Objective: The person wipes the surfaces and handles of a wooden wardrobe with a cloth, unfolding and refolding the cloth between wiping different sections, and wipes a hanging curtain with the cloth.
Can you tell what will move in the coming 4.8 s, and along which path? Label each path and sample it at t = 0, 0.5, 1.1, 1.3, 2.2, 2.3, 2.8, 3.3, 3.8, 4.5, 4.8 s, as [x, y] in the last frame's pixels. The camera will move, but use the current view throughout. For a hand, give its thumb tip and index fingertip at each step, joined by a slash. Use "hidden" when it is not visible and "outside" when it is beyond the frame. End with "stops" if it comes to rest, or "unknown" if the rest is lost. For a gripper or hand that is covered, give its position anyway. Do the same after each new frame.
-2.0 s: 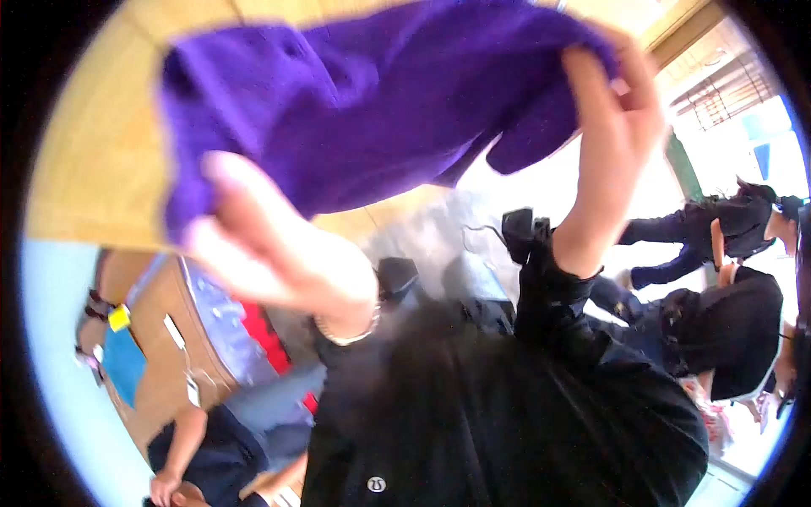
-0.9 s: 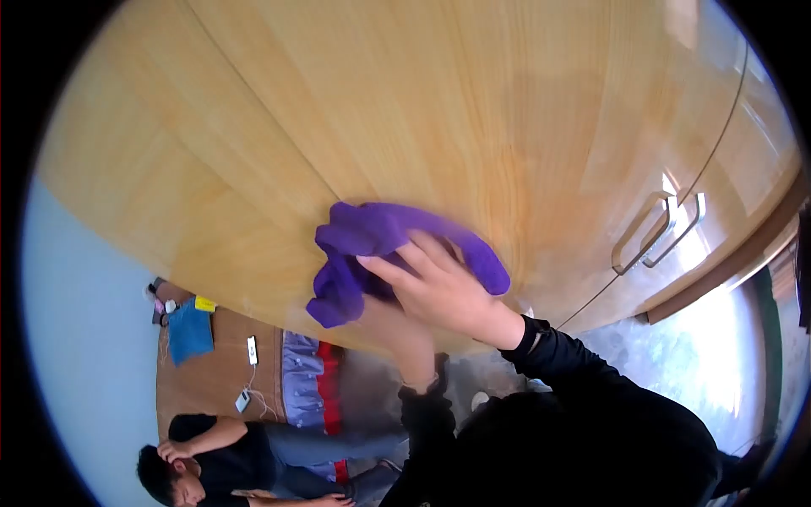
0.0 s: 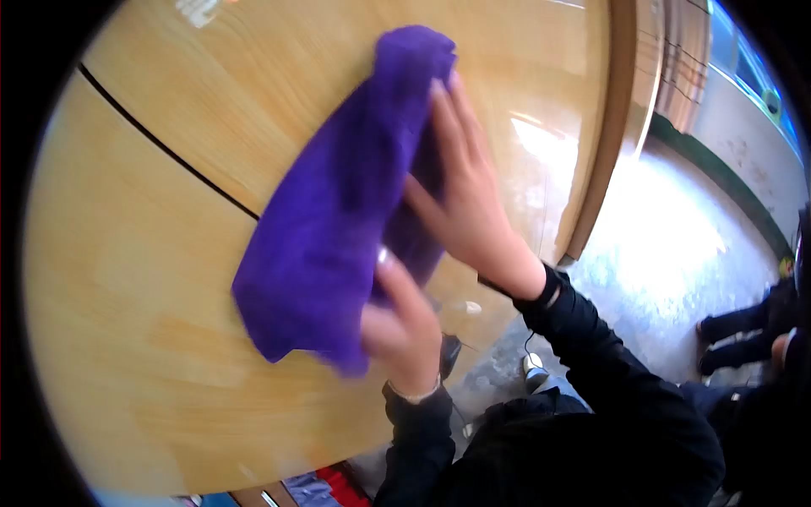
purple cloth: [348, 209] [358, 326] [403, 352] [381, 350] [426, 348] [442, 340] [571, 155] [474, 176] [496, 158] [582, 106] [549, 126]
left hand: [381, 262]/[328, 255] [374, 343]/[336, 340] [426, 346]/[414, 344] [401, 333]/[372, 337] [426, 361]/[411, 359] [437, 347]/[415, 347] [568, 174]/[556, 160] [466, 247]/[446, 252] [497, 210]/[466, 209] [567, 133]/[558, 121] [521, 176]/[504, 167]
right hand: [394, 182]/[428, 88] [433, 264]/[419, 237] [416, 320]/[430, 311] [392, 308]/[399, 296] [439, 320]/[443, 304] [469, 286]/[474, 266] [623, 135]/[629, 123] [504, 125]/[509, 88] [523, 132]/[516, 104] [586, 77]/[588, 51] [553, 101]/[547, 65]

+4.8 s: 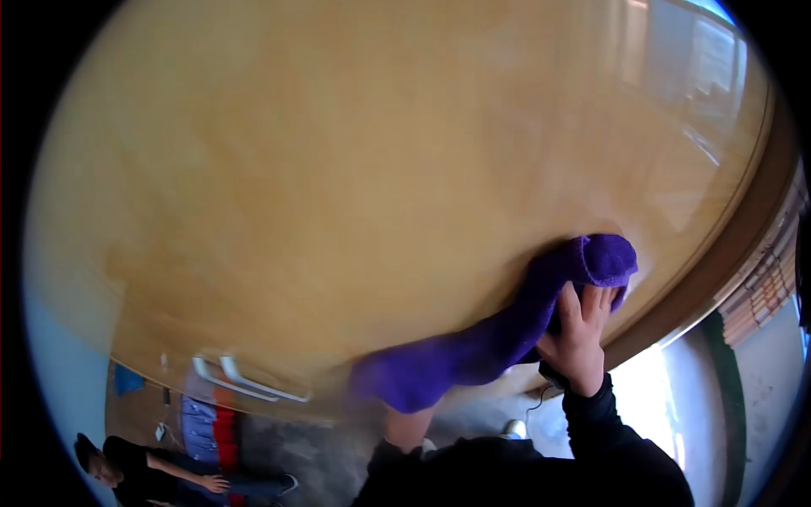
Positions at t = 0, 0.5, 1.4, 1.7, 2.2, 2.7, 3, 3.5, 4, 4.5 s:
purple cloth: [501, 336] [383, 352] [414, 322] [338, 358] [361, 371] [572, 321] [712, 299] [705, 284] [713, 291] [742, 248]
left hand: [441, 354]/[430, 334] [357, 390]/[337, 375] [404, 335]/[395, 321] [325, 362]/[319, 352] [344, 375]/[337, 356] [571, 328]/[557, 297] [680, 274]/[664, 249] [656, 288]/[641, 266] [694, 257]/[689, 238] [689, 245]/[693, 232]
right hand: [525, 315]/[546, 273] [401, 353]/[400, 325] [451, 317]/[474, 297] [362, 369]/[380, 354] [396, 390]/[433, 375] [586, 377]/[636, 355] [739, 360]/[764, 339] [743, 280]/[748, 269] [724, 293]/[722, 283] [766, 241]/[766, 232]

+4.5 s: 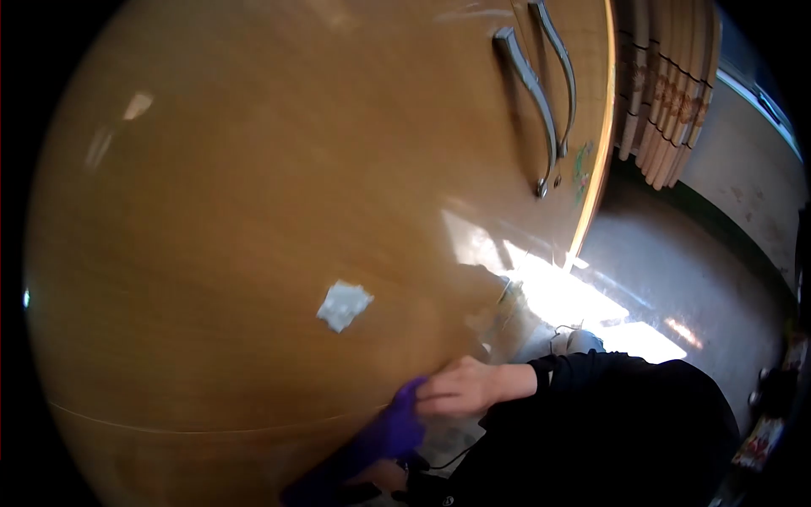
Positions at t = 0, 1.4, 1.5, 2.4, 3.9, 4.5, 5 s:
purple cloth: [367, 450] [421, 394] [434, 376] [558, 60] [406, 438] [475, 356] [571, 191]
left hand: [340, 437]/[322, 443] [439, 422]/[416, 423] [453, 415]/[430, 417] [565, 78]/[550, 56] [411, 439]/[395, 438] [451, 382]/[448, 383] [546, 234]/[552, 232]
right hand: [434, 408]/[419, 404] [445, 370]/[412, 378] [467, 347]/[439, 343] [570, 59]/[571, 27] [443, 399]/[440, 392] [515, 300]/[508, 289] [591, 135]/[589, 135]

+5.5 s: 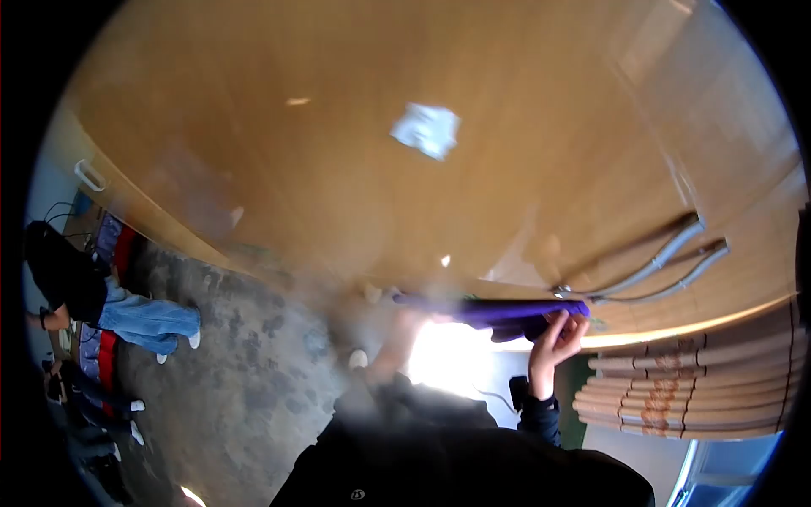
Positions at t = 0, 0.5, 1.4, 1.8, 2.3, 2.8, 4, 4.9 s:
purple cloth: [497, 314] [447, 298] [424, 327] [426, 411] [430, 410] [254, 344] [246, 139] [403, 276]
left hand: [434, 314]/[446, 316] [395, 314]/[396, 301] [406, 362]/[408, 345] [392, 399]/[394, 391] [384, 425]/[398, 411] [219, 328]/[223, 319] [290, 229]/[233, 110] [361, 293]/[372, 271]
right hand: [567, 313]/[566, 317] [471, 293]/[473, 302] [432, 348]/[442, 334] [476, 411]/[472, 396] [473, 416]/[463, 409] [282, 374]/[266, 348] [274, 148]/outside [408, 305]/[433, 276]

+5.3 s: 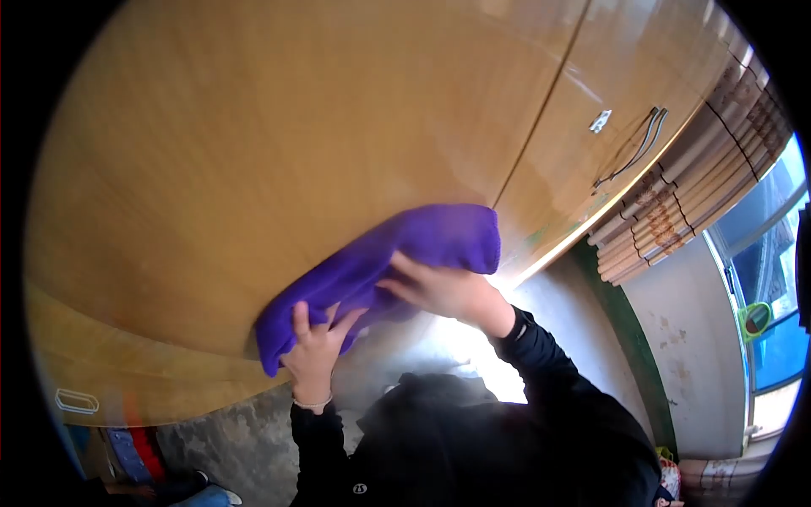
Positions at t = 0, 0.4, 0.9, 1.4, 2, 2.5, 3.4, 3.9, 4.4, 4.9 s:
purple cloth: [374, 266] [319, 297] [500, 222] [551, 208] [434, 290] [470, 279] [599, 196] [587, 216] [617, 203] [676, 141]
left hand: [355, 310]/[334, 289] [304, 333]/[254, 325] [464, 258]/[459, 232] [544, 228]/[552, 210] [405, 309]/[398, 305] [423, 304]/[413, 296] [582, 215]/[572, 208] [582, 225]/[567, 216] [629, 209]/[617, 204] [681, 149]/[675, 137]
right hand: [392, 285]/[378, 251] [327, 324]/[270, 307] [525, 233]/[532, 196] [564, 213]/[575, 189] [470, 303]/[473, 268] [522, 292]/[516, 262] [617, 206]/[622, 185] [603, 222]/[598, 208] [620, 214]/[615, 210] [675, 147]/[674, 137]

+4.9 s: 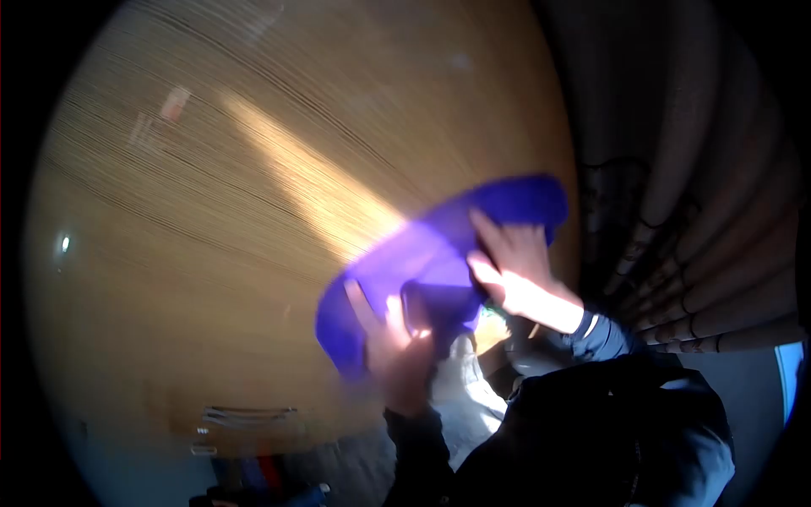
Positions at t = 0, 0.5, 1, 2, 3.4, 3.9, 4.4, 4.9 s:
purple cloth: [431, 264] [504, 249] [431, 303] [378, 368] [415, 374] [351, 418] [304, 437] [255, 426]
left hand: [419, 307]/[381, 284] [484, 297]/[476, 283] [405, 346]/[397, 340] [384, 403]/[373, 391] [429, 405]/[422, 393] [369, 450]/[359, 444] [308, 463]/[300, 462] [249, 430]/[240, 427]
right hand: [473, 260]/[467, 220] [538, 228]/[537, 198] [463, 274]/[453, 237] [383, 375]/[354, 378] [412, 374]/[393, 377] [351, 407]/[332, 410] [316, 428]/[302, 428] [271, 426]/[261, 424]

